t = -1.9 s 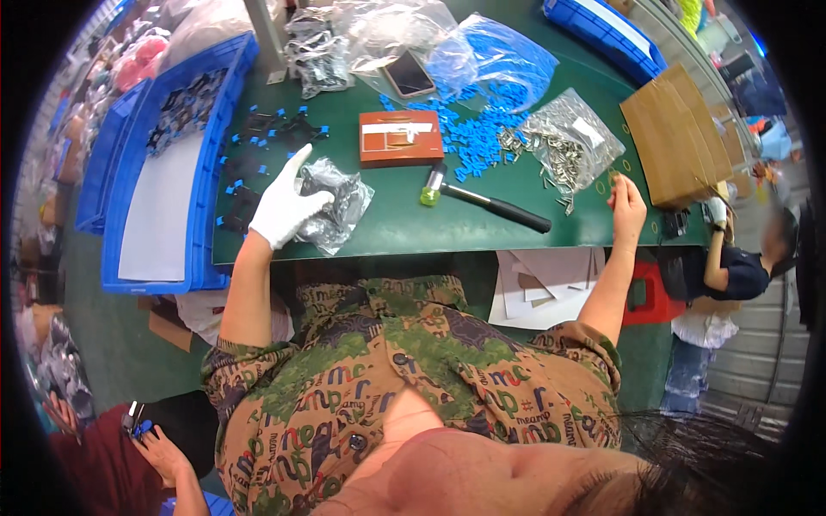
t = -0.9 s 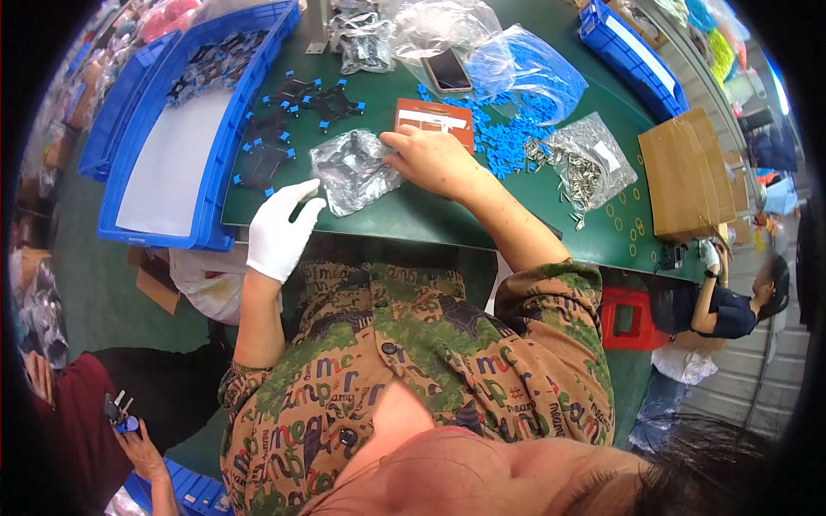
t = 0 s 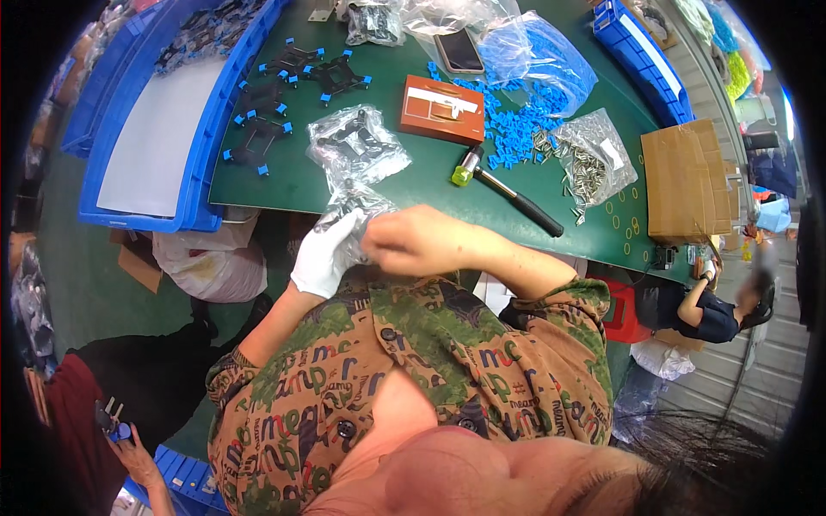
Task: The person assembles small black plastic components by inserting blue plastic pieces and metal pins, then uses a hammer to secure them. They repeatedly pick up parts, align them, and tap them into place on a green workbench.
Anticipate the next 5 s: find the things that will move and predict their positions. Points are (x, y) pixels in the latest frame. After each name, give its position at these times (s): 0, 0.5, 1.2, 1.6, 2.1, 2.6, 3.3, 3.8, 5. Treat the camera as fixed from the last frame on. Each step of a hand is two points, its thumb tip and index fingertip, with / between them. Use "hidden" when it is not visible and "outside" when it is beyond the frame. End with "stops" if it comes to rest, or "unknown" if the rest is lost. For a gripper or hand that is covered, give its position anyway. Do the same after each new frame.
black X-shaped bracket: (357, 222) (391, 200) (405, 211) (394, 192) (410, 211) (409, 211) (396, 221) (394, 222) (424, 243)
small clear plastic bag: (355, 217) (397, 229) (545, 152) (582, 100) (461, 26) hidden hidden hidden hidden
left hand: (344, 212)/(362, 209) (379, 217)/(378, 191) (386, 213)/(405, 180) (360, 185)/(385, 165) (375, 202)/(402, 185) (378, 192)/(400, 171) (386, 191)/(402, 170) (384, 190)/(401, 171) (425, 239)/(432, 223)
right hand: (379, 256)/(377, 250) (409, 208)/(418, 211) (578, 153)/(575, 150) (582, 130)/(585, 121) (470, 28)/(470, 20) (543, 122)/(541, 108) (560, 171)/(554, 159) (551, 154)/(546, 141) (460, 233)/(459, 217)

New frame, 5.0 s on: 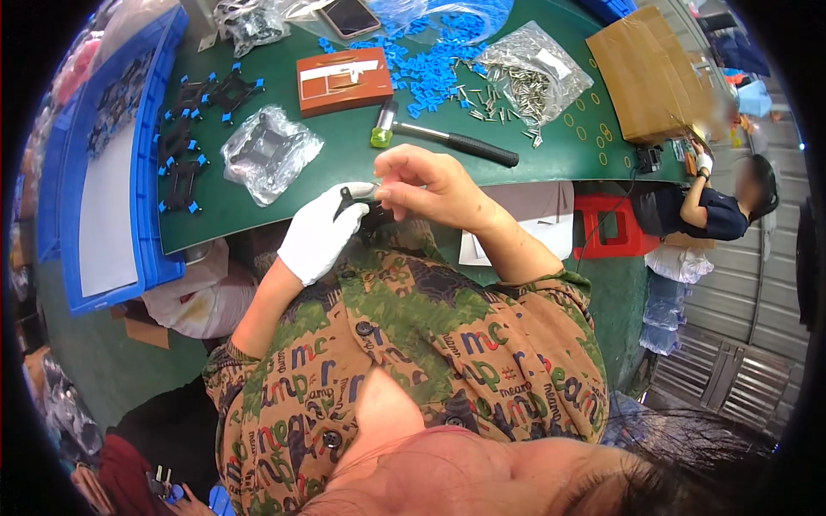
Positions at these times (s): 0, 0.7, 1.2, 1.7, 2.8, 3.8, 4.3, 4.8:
black X-shaped bracket: (361, 214) (367, 234) (359, 231) (356, 254) (356, 259) (355, 261) (343, 261) (344, 262)
metal pin: (370, 193) (355, 195) (345, 196) (340, 227) (344, 231) (349, 231) (337, 226) (343, 228)
left hand: (359, 209)/(365, 192) (360, 219)/(358, 211) (345, 216)/(357, 214) (341, 235)/(352, 244) (343, 240)/(351, 246) (346, 240)/(355, 247) (337, 238)/(345, 246) (341, 240)/(347, 248)
right hand: (381, 192)/(377, 177) (351, 217)/(355, 200) (355, 202)/(347, 186) (355, 224)/(342, 214) (354, 229)/(344, 219) (350, 230)/(351, 220) (367, 217)/(367, 199) (445, 109)/(437, 105)

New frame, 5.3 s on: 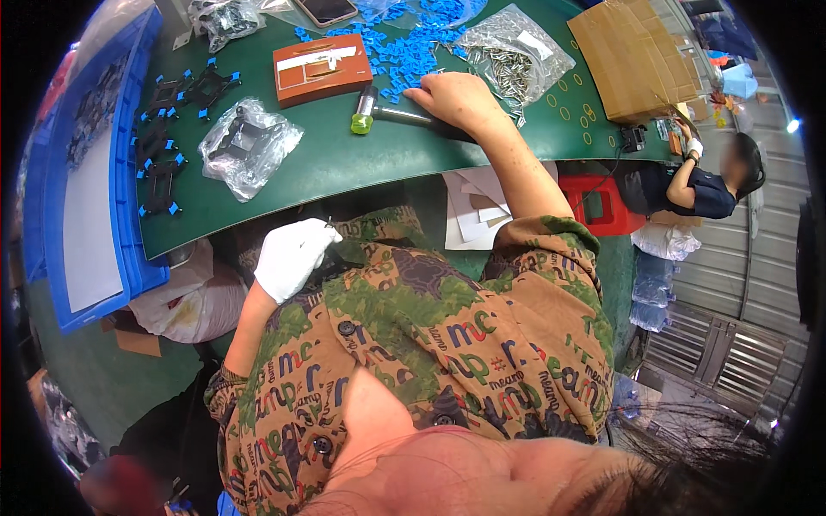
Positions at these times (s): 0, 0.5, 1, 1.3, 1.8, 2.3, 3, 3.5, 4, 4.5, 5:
black X-shaped bracket: (330, 257) (337, 262) (339, 266) (340, 269) (333, 275) (306, 247) (347, 221) (335, 230) (327, 223) (328, 221) (350, 228)
small blue plastic clip: hidden (349, 207) (333, 234) (323, 232) (305, 230) (287, 228) (323, 258) (311, 255) (301, 252) (299, 251) (308, 241)
metal pin: hidden hidden hidden hidden hidden hidden hidden hidden hidden (441, 71) (338, 153)
left hand: (328, 233)/(334, 241) (332, 242)/(338, 251) (337, 244)/(337, 254) (338, 249)/(337, 257) (334, 250)/(337, 264) (283, 217)/(306, 230) (323, 243)/(346, 192) (330, 216)/(337, 194) (317, 209)/(324, 184) (315, 206)/(328, 184) (346, 195)/(367, 196)
right hand: (409, 93)/(433, 95) (359, 205)/(357, 199) (343, 236)/(354, 232) (341, 241)/(355, 238) (334, 251)/(359, 259) (452, 93)/(452, 86) (450, 89)/(444, 80) (448, 87)/(448, 82) (451, 85)/(446, 81) (450, 81)/(439, 69) (347, 152)/(333, 154)

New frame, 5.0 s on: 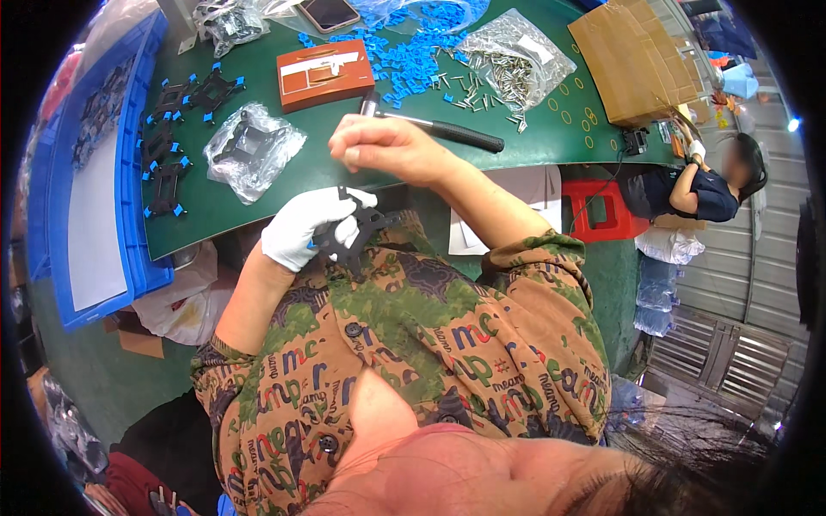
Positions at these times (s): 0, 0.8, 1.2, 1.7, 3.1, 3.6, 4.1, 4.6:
black X-shaped bracket: (352, 232) (340, 221) (339, 255) (339, 258) (334, 263) (345, 260) stops
metal pin: (341, 157) (324, 190) (324, 229) (326, 233) (330, 227) hidden hidden hidden
small blue plastic clip: hidden hidden hidden hidden (389, 96) (361, 159) (333, 240) (335, 233)
left hand: (349, 199)/(370, 200) (330, 205)/(344, 208) (326, 245)/(338, 247) (328, 246)/(336, 248) (331, 240)/(338, 249) (338, 238)/(341, 251) (341, 242)/(333, 261) (337, 240)/(341, 253)
right hand: (350, 156)/(336, 159) (346, 186)/(323, 182) (337, 225)/(321, 217) (339, 228)/(327, 221) (403, 102)/(393, 97) (339, 236)/(331, 231) (348, 247)/(344, 234) (342, 234)/(345, 228)

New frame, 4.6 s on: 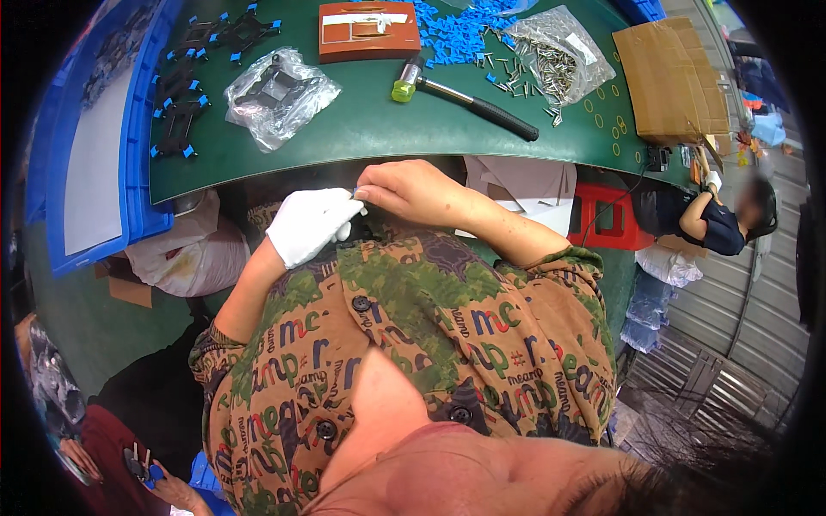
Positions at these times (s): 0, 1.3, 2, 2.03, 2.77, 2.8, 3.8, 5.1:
black X-shaped bracket: (359, 227) (311, 182) (351, 177) (352, 178) (369, 182) (368, 182) (362, 212) (351, 220)
small blue plastic clip: hidden (285, 218) (309, 198) (309, 199) hidden hidden hidden hidden
small blue plastic clip: (354, 195) (338, 201) (364, 215) (365, 215) (363, 215) (363, 215) (348, 242) (335, 242)
metal pin: hidden hidden (505, 84) (505, 84) (365, 150) (363, 150) (359, 181) (355, 178)
left hand: (355, 203)/(355, 217) (296, 191)/(312, 144) (327, 158)/(349, 145) (329, 158)/(352, 146) (360, 162)/(361, 167) (359, 162)/(361, 168) (357, 192)/(367, 199) (355, 192)/(354, 205)
right hand: (362, 197)/(364, 192) (465, 106)/(466, 99) (511, 92)/(510, 87) (511, 91)/(511, 86) (376, 154)/(373, 154) (375, 155)/(373, 155) (370, 178)/(360, 169) (487, 78)/(493, 76)

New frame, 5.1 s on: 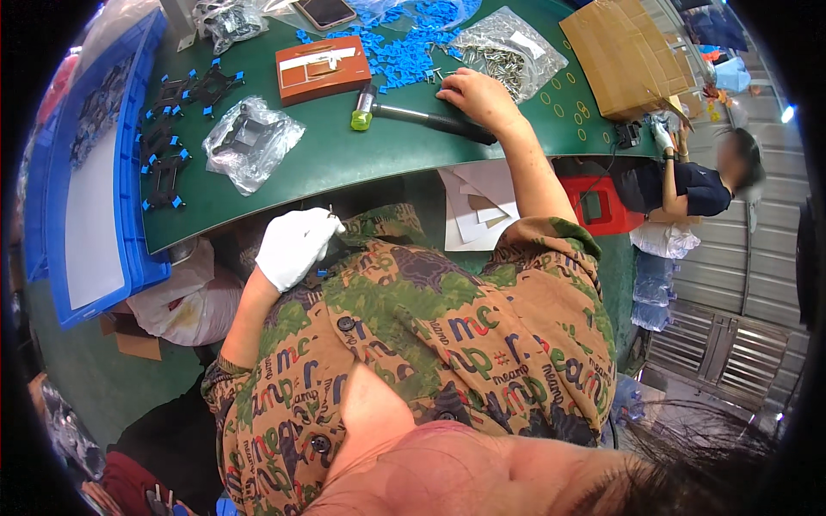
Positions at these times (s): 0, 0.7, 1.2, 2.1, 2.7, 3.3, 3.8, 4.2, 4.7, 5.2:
black X-shaped bracket: (333, 249) (336, 248) (337, 250) (346, 254) (315, 238) (326, 210) (338, 221) (346, 226) (343, 226) (335, 238)
small blue plastic clip: (321, 272) (323, 275) (324, 275) hidden hidden (344, 245) (344, 260) (345, 269) (339, 271) (319, 276)
small blue plastic clip: hidden (331, 211) (334, 211) (339, 225) (304, 225) (359, 189) (372, 208) (381, 220) (377, 223) (359, 247)
metal pin: hidden hidden hidden hidden hidden (449, 93) (397, 97) (325, 169) (328, 166) (321, 206)
left hand: (332, 222)/(334, 235) (334, 223)/(335, 236) (338, 224)/(339, 236) (342, 243)/(342, 246) (306, 209)/(315, 216) (307, 192)/(323, 175) (325, 196)/(342, 192) (333, 200)/(346, 209) (330, 198)/(345, 202) (325, 223)/(334, 228)
right hand: (441, 93)/(447, 89) (339, 217)/(342, 211) (343, 213)/(347, 213) (347, 230)/(360, 224) (392, 144)/(391, 138) (454, 98)/(454, 91) (410, 98)/(403, 99) (329, 168)/(321, 176) (333, 171)/(317, 171) (333, 204)/(321, 197)

